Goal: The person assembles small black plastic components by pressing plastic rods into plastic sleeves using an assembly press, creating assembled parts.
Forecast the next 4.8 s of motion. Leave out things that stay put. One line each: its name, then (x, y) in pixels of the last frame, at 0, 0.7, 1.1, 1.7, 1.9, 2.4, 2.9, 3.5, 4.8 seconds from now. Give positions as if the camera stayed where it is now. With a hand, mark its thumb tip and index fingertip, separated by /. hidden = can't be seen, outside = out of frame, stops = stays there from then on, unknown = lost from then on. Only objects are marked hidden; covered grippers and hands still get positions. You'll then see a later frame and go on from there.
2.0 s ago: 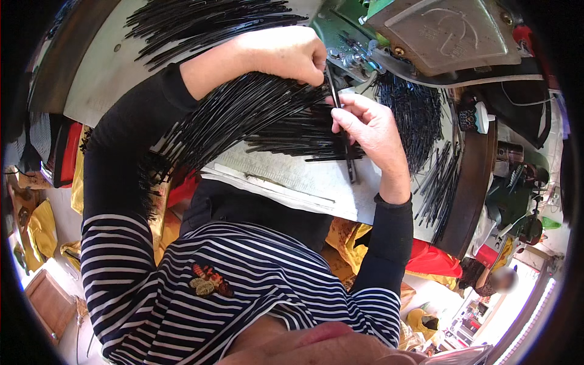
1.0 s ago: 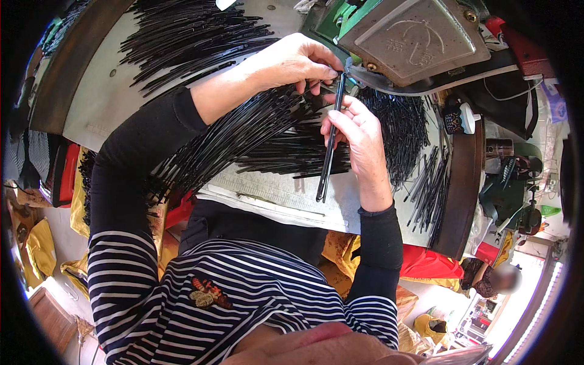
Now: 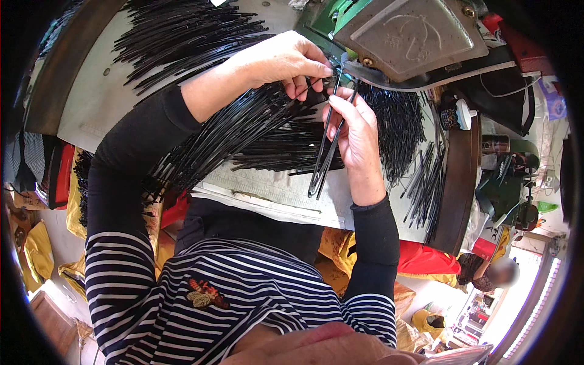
black folding umbrella rib assembly: (328, 137) (321, 135) (319, 132) (352, 159) (410, 185) hidden hidden hidden hidden
short black channel rib: hidden hidden hidden hidden hidden hidden (332, 112) (342, 103) (323, 97)
thin black wire link: hidden hidden hidden hidden hidden hidden hidden (366, 113) (340, 100)
left hand: (334, 71)/(327, 75) (336, 73)/(326, 81) (333, 72)/(323, 79) (336, 85)/(323, 89) (324, 101)/(313, 101) (309, 120)/(304, 114) (322, 111)/(324, 106) (327, 110)/(329, 100) (312, 90)/(310, 87)
right hand: (337, 97)/(331, 94) (333, 89)/(328, 88) (331, 86)/(323, 87) (351, 109)/(343, 113) (413, 138)/(409, 132) (378, 132)/(384, 127) (386, 129)/(386, 128) (367, 115)/(367, 112) (343, 106)/(337, 105)

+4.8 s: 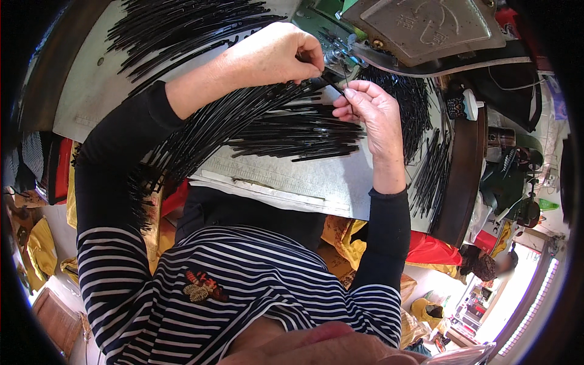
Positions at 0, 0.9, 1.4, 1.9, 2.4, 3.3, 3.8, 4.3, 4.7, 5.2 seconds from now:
short black channel rib: (328, 80) (326, 68) (335, 69) (332, 71) (339, 69) (363, 104) (331, 122) (339, 121) stops
thin black wire link: (347, 84) (341, 78) (348, 72) (346, 73) hidden hidden (330, 74) (336, 71) stops
black folding umbrella rib assembly: hidden hidden hidden hidden hidden hidden (259, 73) (268, 73) (267, 73) (272, 71)
left hand: (318, 72)/(315, 69) (324, 56)/(317, 67) (332, 49)/(326, 56) (332, 50)/(326, 57) (335, 54)/(327, 63) (232, 28)/(235, 21) (327, 57)/(330, 47) (339, 55)/(341, 49) stops
right hand: (350, 90)/(343, 89) (345, 90)/(338, 83) (351, 81)/(344, 74) (350, 82)/(343, 75) (361, 78)/(354, 67) (377, 74)/(367, 68) (324, 87)/(314, 77) (332, 84)/(322, 76) stops

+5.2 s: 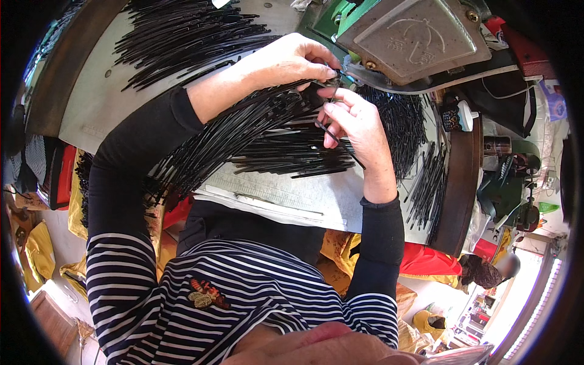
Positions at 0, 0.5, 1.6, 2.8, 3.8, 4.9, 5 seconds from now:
short black channel rib: (339, 141) (332, 140) (346, 79) hidden hidden hidden hidden
black folding umbrella rib assembly: (272, 90) (269, 92) (334, 71) (332, 120) (345, 115) (323, 140) (323, 140)
left hand: (335, 75)/(336, 70) (333, 75)/(319, 83) (329, 70)/(313, 77) (313, 102)/(301, 100) (288, 87)/(284, 83) (333, 70)/(333, 70) (332, 69)/(333, 69)
right hand: (329, 106)/(320, 97) (323, 109)/(312, 101) (376, 90)/(364, 84) (336, 116)/(338, 110) (344, 118)/(346, 98) (330, 109)/(317, 103) (330, 109)/(317, 102)

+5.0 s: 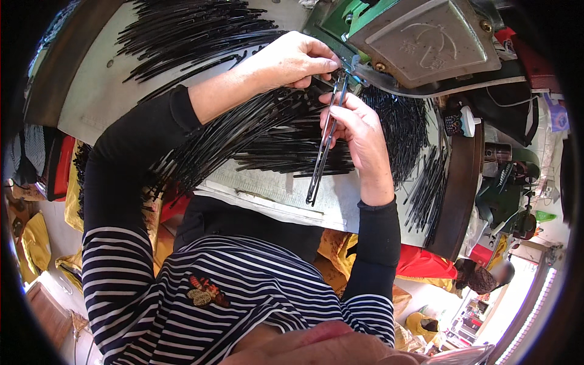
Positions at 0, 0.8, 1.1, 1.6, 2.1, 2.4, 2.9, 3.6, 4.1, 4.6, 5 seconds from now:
black folding umbrella rib assembly: (327, 139) (321, 132) (316, 131) (330, 137) (332, 138) (328, 138) (328, 135) (324, 131) (324, 132) (361, 153) (440, 145)
left hand: (339, 68)/(339, 67) (342, 70)/(346, 67) (341, 69)/(344, 68) (344, 68)/(346, 67) (343, 67)/(340, 69) (341, 70)/(327, 78) (344, 76)/(336, 83) (344, 75)/(332, 87) (341, 73)/(327, 86) (345, 85)/(328, 89) (317, 110)/(310, 101)
right hand: (335, 108)/(322, 101) (337, 102)/(325, 94) (334, 100)/(322, 94) (344, 102)/(328, 94) (343, 103)/(328, 95) (343, 100)/(329, 98) (345, 94)/(335, 94) (346, 88)/(335, 91) (346, 86)/(334, 87) (365, 106)/(353, 100) (436, 162)/(440, 155)

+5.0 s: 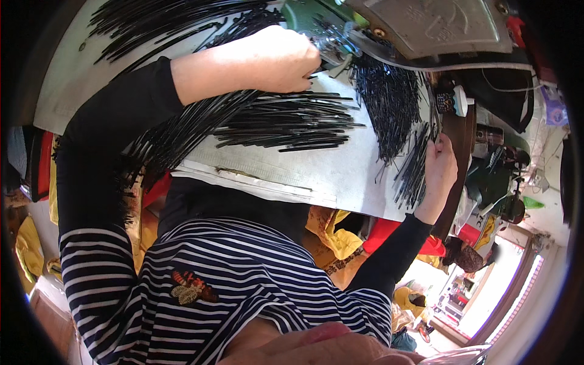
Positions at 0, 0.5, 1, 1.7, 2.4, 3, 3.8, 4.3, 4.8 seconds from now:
short black channel rib: hidden hidden (321, 64) (317, 62) (321, 58) (327, 58) (336, 57) (351, 101) (334, 118)
thin black wire link: hidden hidden (377, 115) (351, 69) (335, 67) (340, 60) hidden hidden hidden
left hand: (305, 80)/(297, 71) (316, 75)/(309, 71) (320, 68)/(313, 62) (327, 66)/(319, 60) (323, 50)/(317, 45) (328, 45)/(320, 45) (333, 46)/(323, 51) (229, 19)/(225, 19) (261, 25)/(256, 19)
right hand: (430, 140)/(433, 133) (375, 110)/(377, 108) (377, 116)/(374, 115) (353, 77)/(354, 74) (337, 77)/(329, 70) (342, 70)/(333, 63) (360, 66)/(353, 56) (386, 66)/(373, 60) (327, 69)/(314, 61)

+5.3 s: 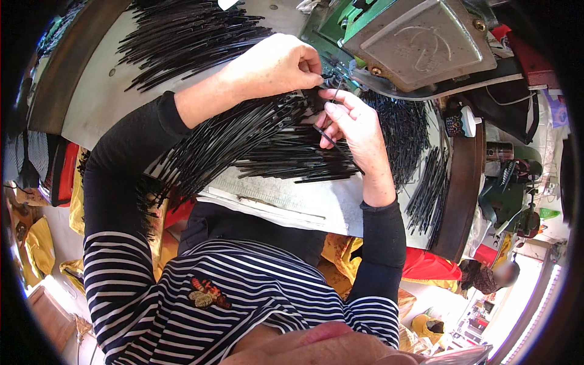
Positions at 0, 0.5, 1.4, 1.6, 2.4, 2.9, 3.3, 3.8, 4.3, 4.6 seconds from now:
short black channel rib: (342, 147) (341, 144) (339, 105) (345, 99) (354, 84) hidden hidden hidden hidden hidden
black folding umbrella rib assembly: hidden (270, 100) (307, 100) (316, 95) (342, 76) (345, 96) (339, 107) (328, 135) stops
thin black tipped rod: hidden hidden hidden hidden hidden hidden hidden (263, 98) (266, 82) (275, 103)
left hand: (319, 81)/(314, 70) (326, 82)/(322, 69) (333, 103)/(317, 104) (326, 102)/(309, 105) (330, 66)/(319, 75) (331, 79)/(314, 83) (303, 83)/(291, 66) (308, 63)/(302, 62) (316, 39)/(315, 43) (330, 68)/(334, 67)

